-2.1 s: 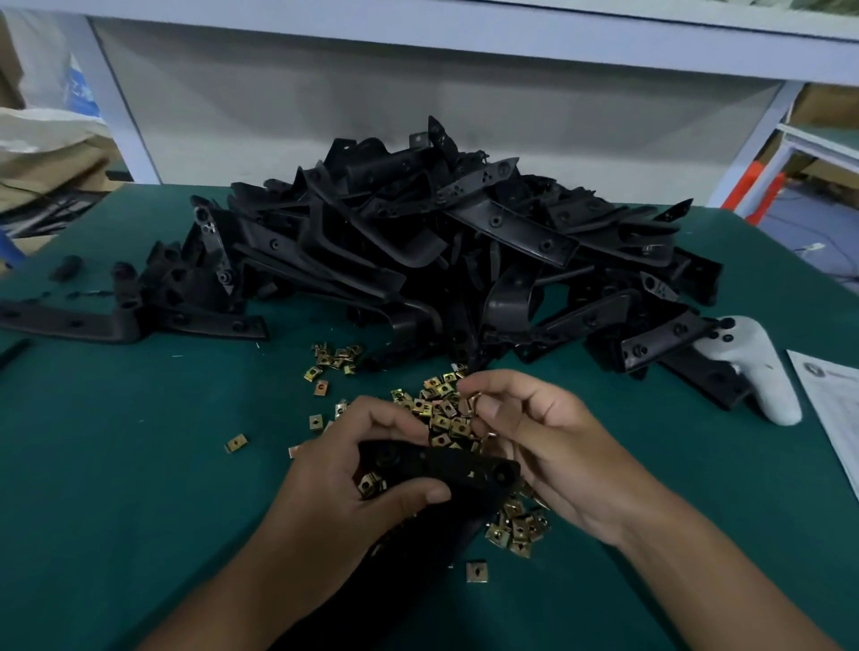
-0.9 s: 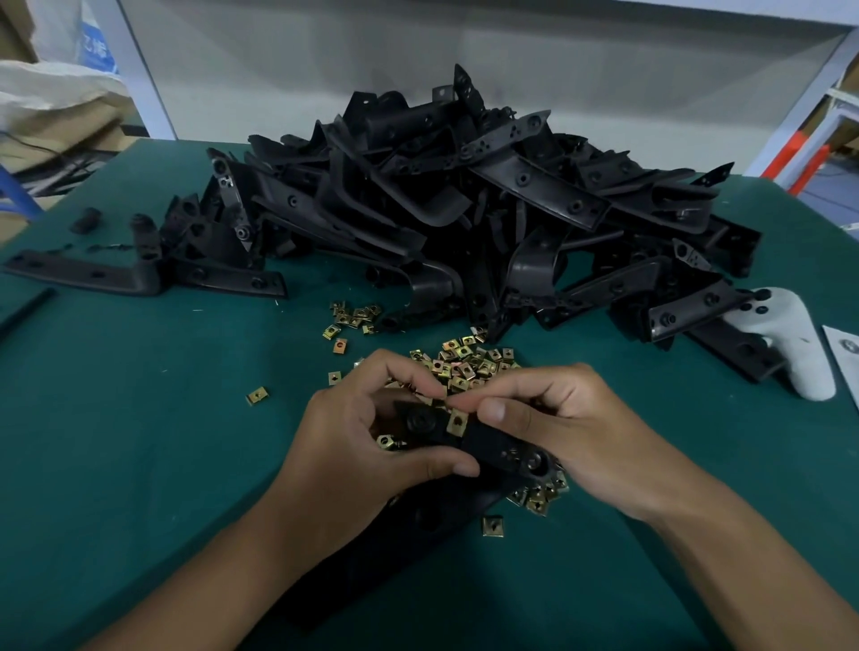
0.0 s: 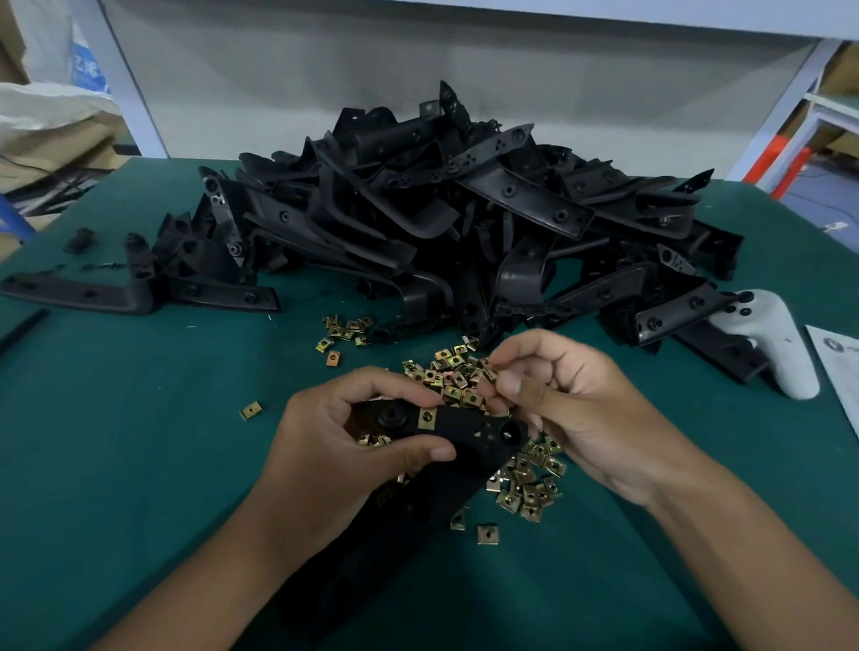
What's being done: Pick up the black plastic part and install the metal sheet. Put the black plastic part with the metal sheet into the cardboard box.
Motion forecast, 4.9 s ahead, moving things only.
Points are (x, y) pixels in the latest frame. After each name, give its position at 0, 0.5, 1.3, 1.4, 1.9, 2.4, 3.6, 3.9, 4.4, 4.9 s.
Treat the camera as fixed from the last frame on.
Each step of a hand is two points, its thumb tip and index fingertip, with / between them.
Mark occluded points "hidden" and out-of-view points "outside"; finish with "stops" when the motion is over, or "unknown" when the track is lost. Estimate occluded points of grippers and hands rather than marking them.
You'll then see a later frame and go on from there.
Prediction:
black plastic bracket: (416, 490) (414, 486) (418, 486) (419, 487) (420, 482) (662, 546) hidden hidden hidden hidden
black plastic bracket: (521, 275) (521, 275) (521, 275) (521, 275) (521, 275) (521, 275) (521, 275) (521, 275) (530, 270) (410, 442)
brass metal clip: (427, 419) (425, 411) (423, 410) (422, 408) (412, 401) (641, 445) hidden hidden hidden hidden
brass metal clip: (490, 373) (485, 380) (480, 405) (481, 407) (469, 399) (751, 458) hidden hidden hidden hidden
left hand: (451, 455)/(438, 403) (453, 436)/(429, 385) (451, 431)/(408, 385) (452, 430)/(408, 386) (444, 414)/(399, 377) (646, 494)/(642, 430) outside (406, 360)/(430, 397) (326, 329)/(365, 375) (399, 379)/(420, 346)
right hand: (498, 378)/(482, 360) (494, 375)/(477, 372) (485, 393)/(468, 387) (488, 387)/(467, 391) (470, 422)/(459, 381) (760, 493)/(750, 424) unknown

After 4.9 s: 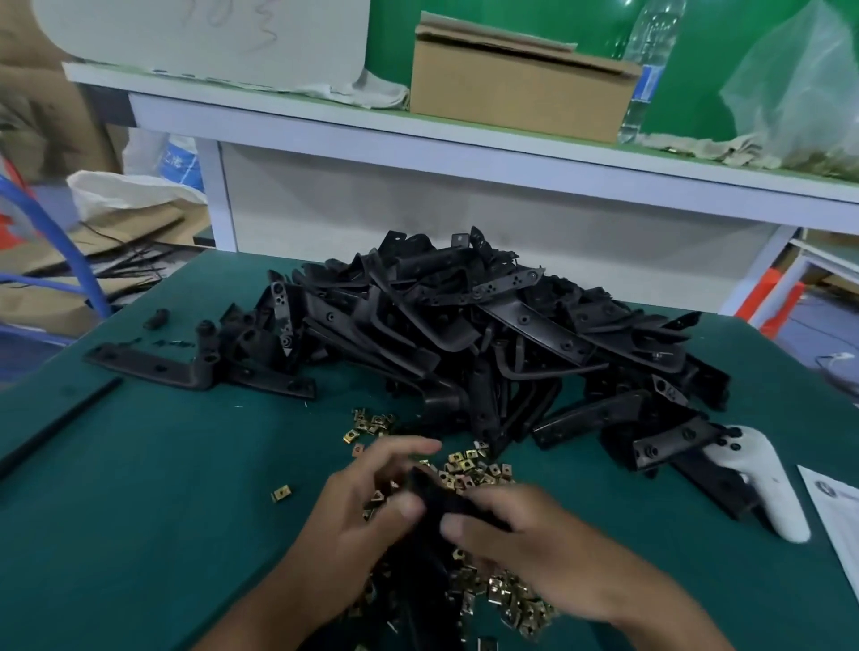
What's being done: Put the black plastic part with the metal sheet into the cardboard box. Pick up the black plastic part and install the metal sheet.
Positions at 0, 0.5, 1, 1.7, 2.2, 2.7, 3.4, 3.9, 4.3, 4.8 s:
black plastic bracket: (429, 544) (419, 559) (426, 560) (431, 573) (436, 593) (439, 608) (444, 601) (445, 597) (437, 581) (430, 569)
brass metal clip: hidden hidden (482, 475) (483, 464) (460, 495) (451, 518) (441, 528) (433, 537) (427, 522) (420, 500)
left hand: (428, 486)/(442, 454) (413, 497)/(392, 483) (430, 541)/(407, 493) (441, 560)/(437, 506) (447, 566)/(434, 513) (453, 581)/(427, 513) (458, 580)/(431, 519) (454, 580)/(437, 514) (444, 557)/(435, 512) (437, 521)/(442, 490)
right hand: (436, 513)/(455, 556) (439, 556)/(427, 512) (488, 479)/(472, 463) (494, 467)/(470, 454) (471, 497)/(461, 488) (464, 515)/(454, 505) (455, 497)/(438, 509) (489, 484)/(438, 514) (469, 540)/(454, 514) (499, 465)/(488, 469)

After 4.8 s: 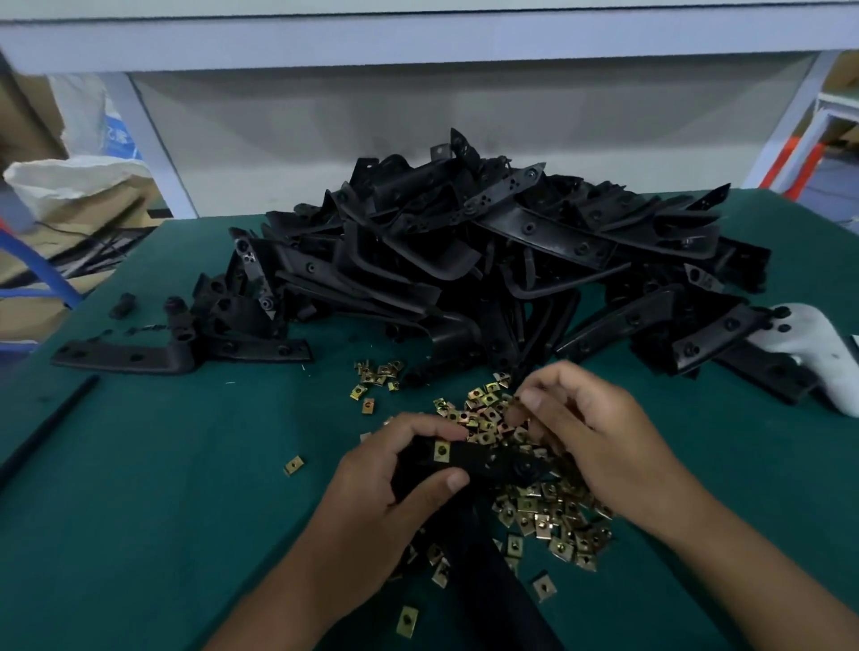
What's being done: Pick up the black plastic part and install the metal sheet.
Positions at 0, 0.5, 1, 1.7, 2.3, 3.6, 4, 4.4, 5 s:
black plastic bracket: (466, 523) (466, 532) (468, 543) (462, 541) (462, 532) (459, 539) (460, 538) (460, 543) (466, 559)
brass metal clip: (442, 451) (432, 457) (438, 464) (435, 461) (417, 445) (433, 461) stops
brass metal clip: (517, 401) (504, 422) (491, 443) (484, 445) hidden (487, 450) (492, 444) (491, 447) (492, 455)
left hand: (464, 471)/(464, 435) (471, 483)/(458, 445) (480, 492)/(466, 448) (475, 486)/(462, 445) (452, 460)/(446, 433) (472, 488)/(466, 452) (476, 484)/(466, 453) (472, 481)/(464, 449) (479, 486)/(470, 454)
right hand: (525, 396)/(513, 402) (493, 425)/(493, 408) (496, 435)/(492, 442) (494, 428)/(477, 445) (486, 537)/(479, 516) (500, 451)/(485, 446) (496, 437)/(481, 441) (502, 446)/(483, 432) (504, 450)/(478, 436)

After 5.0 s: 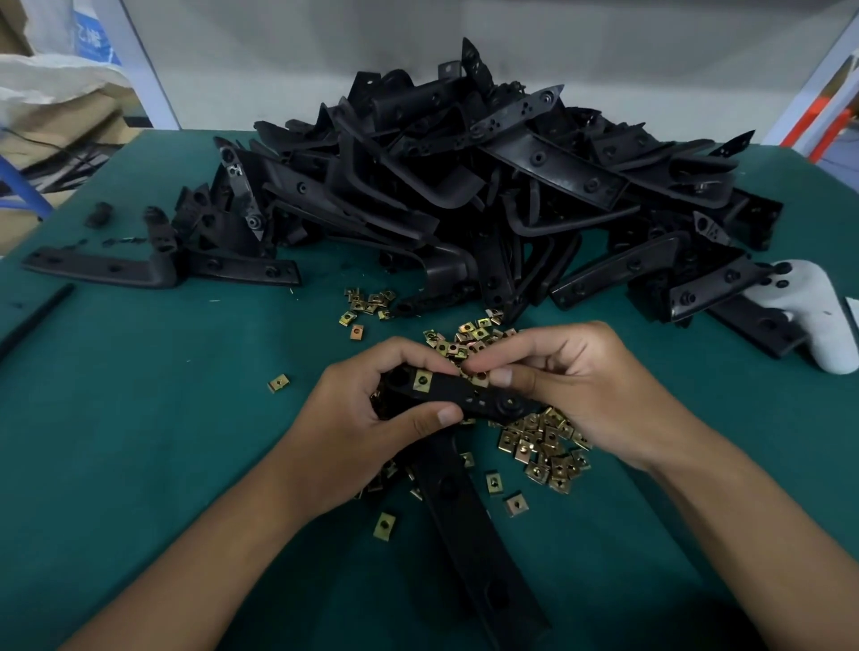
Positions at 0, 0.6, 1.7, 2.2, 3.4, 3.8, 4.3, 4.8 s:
black plastic bracket: (447, 470) (447, 470) (441, 470) (440, 479) (437, 446) (446, 450) (458, 443) (522, 438)
brass metal clip: (423, 381) (423, 382) (416, 376) (419, 382) (404, 364) (410, 368) (415, 363) (451, 350)
brass metal clip: (481, 378) (483, 376) (477, 373) (481, 385) (459, 352) (467, 369) (474, 361) (521, 345)
left hand: (465, 404)/(459, 375) (462, 403)/(458, 370) (453, 395)/(454, 365) (458, 406)/(459, 372) (447, 379)/(438, 342) (454, 386)/(439, 345) (449, 387)/(422, 335) (487, 388)/(463, 343)
right hand: (493, 374)/(468, 360) (494, 368)/(472, 356) (487, 369)/(464, 349) (495, 380)/(479, 372) (458, 395)/(456, 335) (468, 384)/(471, 354) (472, 377)/(475, 347) (519, 359)/(516, 321)

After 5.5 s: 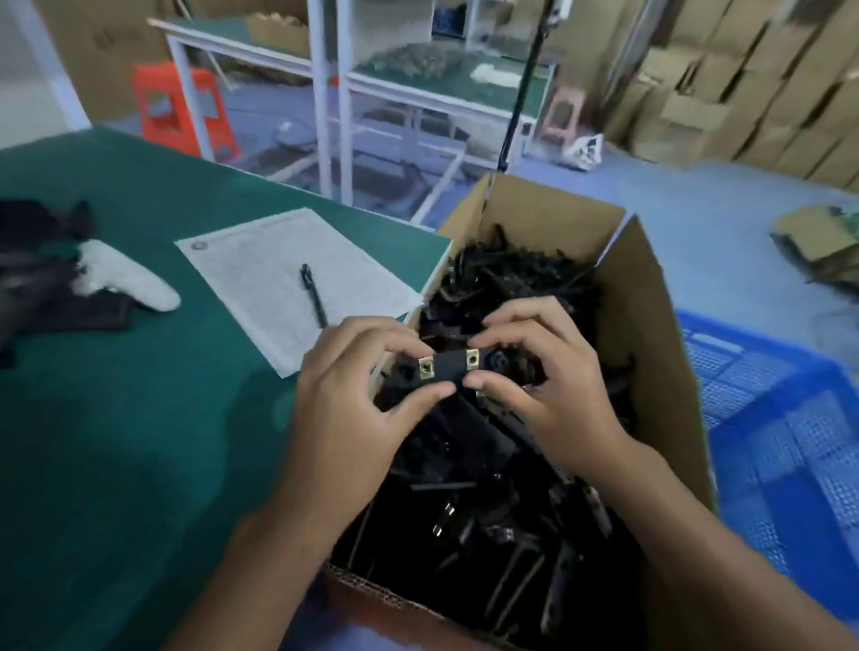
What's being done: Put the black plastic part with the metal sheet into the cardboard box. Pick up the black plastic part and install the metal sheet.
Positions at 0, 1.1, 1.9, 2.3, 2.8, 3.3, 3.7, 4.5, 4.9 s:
black plastic bracket: (27, 295) (31, 307) outside outside outside outside outside outside outside
right hand: (466, 369)/(475, 337) outside outside outside outside outside outside outside outside

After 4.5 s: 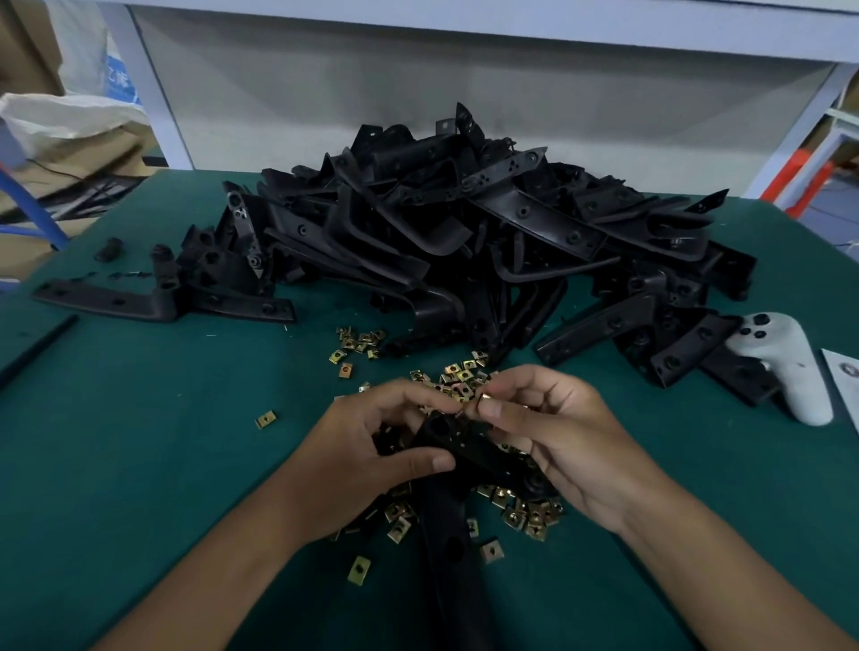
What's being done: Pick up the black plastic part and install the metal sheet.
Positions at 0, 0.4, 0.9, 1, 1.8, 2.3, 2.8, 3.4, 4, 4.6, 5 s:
brass metal clip: (481, 401) (466, 418) (460, 421) (458, 419) (445, 417) (431, 410) (428, 415) (429, 418) (428, 417) (430, 420) (435, 425)
brass metal clip: hidden hidden hidden hidden hidden hidden hidden hidden (517, 371) (494, 392) (501, 393)
left hand: (458, 451)/(461, 401) (455, 457)/(450, 410) (455, 447)/(450, 401) (455, 444)/(447, 400) (443, 431)/(452, 403) (440, 426)/(442, 391) (449, 431)/(444, 397) (450, 437)/(446, 402) (449, 435)/(446, 400) (454, 437)/(446, 403) (454, 447)/(452, 409)
right hand: (482, 410)/(480, 386) (472, 419)/(466, 409) (489, 386)/(462, 393) (495, 376)/(466, 381) (498, 448)/(492, 418) (499, 430)/(500, 425) (510, 393)/(508, 378) (496, 427)/(478, 408) (526, 375)/(512, 358) (494, 398)/(490, 393) (498, 397)/(504, 399)

